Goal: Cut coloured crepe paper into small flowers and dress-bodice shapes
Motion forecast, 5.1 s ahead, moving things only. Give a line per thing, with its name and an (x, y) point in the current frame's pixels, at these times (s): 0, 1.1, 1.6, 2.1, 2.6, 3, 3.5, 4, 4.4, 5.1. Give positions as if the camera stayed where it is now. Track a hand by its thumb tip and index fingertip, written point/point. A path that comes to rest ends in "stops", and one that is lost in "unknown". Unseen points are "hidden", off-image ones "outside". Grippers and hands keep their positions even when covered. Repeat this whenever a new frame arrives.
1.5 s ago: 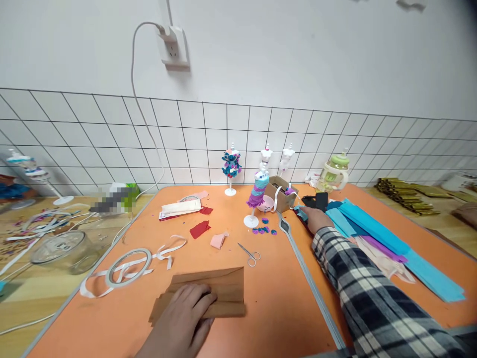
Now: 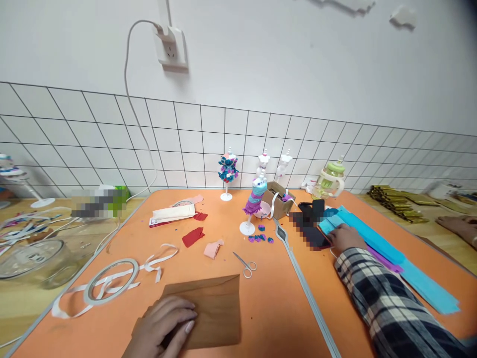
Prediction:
large brown crepe paper sheet: (203, 310) (203, 310) (203, 310) (203, 310) (212, 312) (213, 320) (218, 320) (219, 317) (221, 326) (219, 315)
short light blue crepe paper piece: (330, 225) (326, 230) (322, 232) (331, 234) stops
left hand: (191, 328)/(197, 320) (196, 347)/(206, 328) (202, 339)/(203, 333) (201, 340)/(205, 333) (211, 348)/(220, 336) (204, 328)/(203, 341) (212, 338)/(214, 331) (207, 326)/(213, 329) (202, 326)/(217, 323) (215, 318)/(225, 315)
right hand: (326, 234)/(328, 239) (326, 234)/(327, 238) (318, 236)/(322, 234) (328, 238)/(323, 238) outside/(231, 332) (239, 322)/(237, 325) (243, 328)/(239, 326) (242, 331)/(241, 333) (241, 331)/(243, 333) (235, 328)/(237, 313)

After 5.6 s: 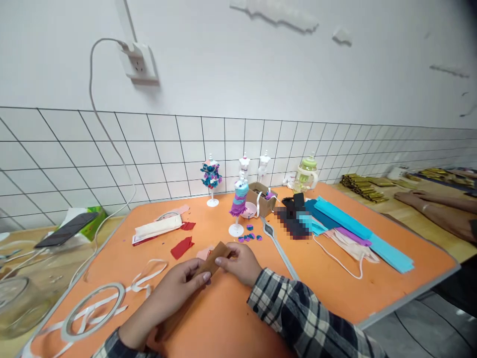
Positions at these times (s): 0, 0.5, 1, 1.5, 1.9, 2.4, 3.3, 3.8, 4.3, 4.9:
large brown crepe paper sheet: (195, 286) (196, 299) (200, 293) (204, 277) (207, 281) (198, 278) (175, 288) (177, 278) (176, 278) (172, 273)
small silver scissors: hidden hidden hidden hidden hidden hidden (237, 261) (247, 281) (242, 266) (241, 262)
left hand: (212, 271)/(210, 278) (209, 269)/(213, 280) (218, 293)/(209, 306) (206, 281)/(207, 296) (207, 282)/(204, 301) (205, 279)/(204, 292) (190, 258)/(194, 274) (193, 259)/(194, 268) (189, 256)/(184, 275) (187, 257)/(184, 272)
right hand: (213, 260)/(214, 258) (214, 267)/(220, 269) (214, 279)/(218, 267) (221, 268)/(222, 247) (222, 261)/(224, 259) (220, 264)/(219, 256) (249, 269)/(244, 264) (250, 267)/(241, 270) (247, 266)/(247, 269) (249, 264)/(246, 264)

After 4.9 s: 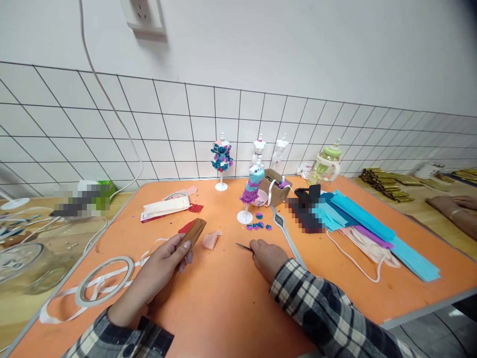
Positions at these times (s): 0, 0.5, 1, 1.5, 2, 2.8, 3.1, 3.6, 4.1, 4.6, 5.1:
large brown crepe paper sheet: (179, 255) (191, 249) (203, 253) (205, 265) (205, 269) (205, 272) (205, 274) (202, 281) (202, 284) (196, 292) (196, 294)
small brown crepe paper piece: hidden hidden hidden hidden hidden hidden hidden hidden (220, 254) (215, 257) (220, 269)
small silver scissors: (247, 249) (218, 266) (223, 270) (226, 271) (226, 272) (224, 273) (224, 274) (224, 273) (227, 276) stops
left hand: (195, 241)/(191, 255) (200, 246)/(199, 255) (211, 253)/(204, 268) (215, 256)/(211, 270) (214, 256)/(213, 270) (217, 259)/(206, 279) (217, 261)/(209, 281) (217, 265)/(209, 282) (217, 261)/(206, 282) (216, 267)/(199, 285) (216, 270)/(201, 289)
right hand: (257, 252)/(253, 251) (211, 285)/(218, 266) (215, 293)/(223, 271) (217, 294)/(223, 271) (217, 293)/(223, 272) (214, 294)/(221, 274) (216, 297)/(218, 276) (216, 298)/(219, 277) (220, 299)/(223, 279) (221, 301)/(224, 287) (221, 301)/(221, 287)

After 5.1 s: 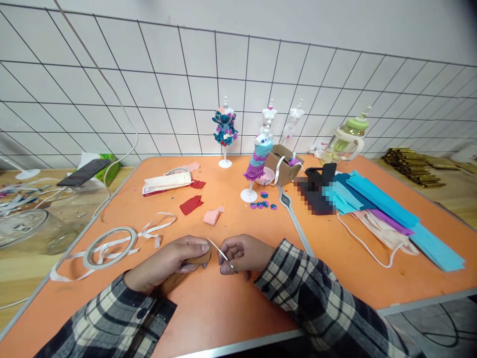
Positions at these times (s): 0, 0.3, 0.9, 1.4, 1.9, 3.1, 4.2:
large brown crepe paper sheet: (183, 272) (190, 253) (195, 281) (217, 266) hidden (350, 209) (350, 209)
small brown crepe paper piece: (218, 245) (221, 252) (221, 252) (220, 251) (220, 250) (177, 220) (177, 220)
small silver scissors: (224, 256) (245, 228) (247, 237) (237, 239) stops
small pink crepe paper piece: (212, 216) (212, 216) (212, 216) (212, 216) (212, 216) (212, 245) (203, 237)
left hand: (212, 247)/(197, 263) (198, 231)/(204, 233) (209, 243)/(210, 234) (217, 238)/(219, 223) (223, 256)/(212, 243) (202, 226)/(220, 237) (212, 237)/(205, 230)
right hand: (217, 277)/(219, 263) (240, 241)/(247, 233) (244, 252)/(249, 239) (220, 288)/(216, 248) (346, 202)/(344, 195) (211, 236)/(211, 232) (232, 228)/(232, 214)

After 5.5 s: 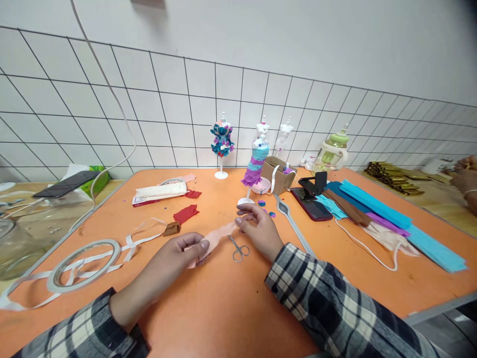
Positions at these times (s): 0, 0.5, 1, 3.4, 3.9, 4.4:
small silver scissors: (238, 249) (235, 244) (234, 243) (212, 277) (222, 274) (227, 267)
small pink crepe paper piece: (212, 240) (189, 240) (180, 236) hidden (192, 256) (199, 252)
left hand: (213, 243)/(206, 257) (195, 228)/(200, 230) (189, 228)/(191, 226) unknown
right hand: (237, 220)/(238, 210) (239, 252)/(242, 252) (252, 254)/(245, 252) (214, 331)/(212, 291) (214, 319)/(217, 288) (220, 293)/(213, 288)

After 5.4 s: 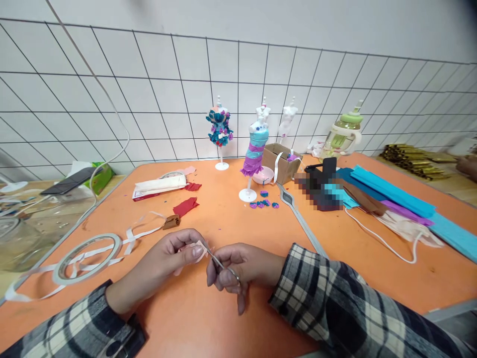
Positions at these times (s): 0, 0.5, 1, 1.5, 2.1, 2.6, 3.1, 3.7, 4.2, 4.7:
small silver scissors: (219, 264) (220, 266) (219, 268) (217, 270) (216, 272) (215, 273) (216, 273) (236, 225) (233, 229) (237, 229)
small pink crepe paper piece: (197, 251) (194, 252) (194, 250) (197, 253) (196, 258) (198, 259) (198, 259) (206, 246) (199, 258) (206, 253)
left hand: (202, 247)/(200, 256) (200, 250)/(204, 251) (206, 254)/(196, 265) (208, 260)/(193, 269) (209, 267)/(195, 274) (212, 269)/(194, 275) (213, 269)/(198, 274) (211, 242)/(217, 231) (213, 245)/(213, 245) (216, 247)/(218, 253)
right hand: (216, 290)/(211, 282) (213, 292)/(212, 284) (214, 295)/(215, 284) (214, 301)/(214, 287) (213, 304)/(210, 295) (212, 305)/(209, 297) (212, 301)/(209, 295) (232, 239)/(230, 234) (219, 245)/(228, 233) (219, 240)/(234, 229)

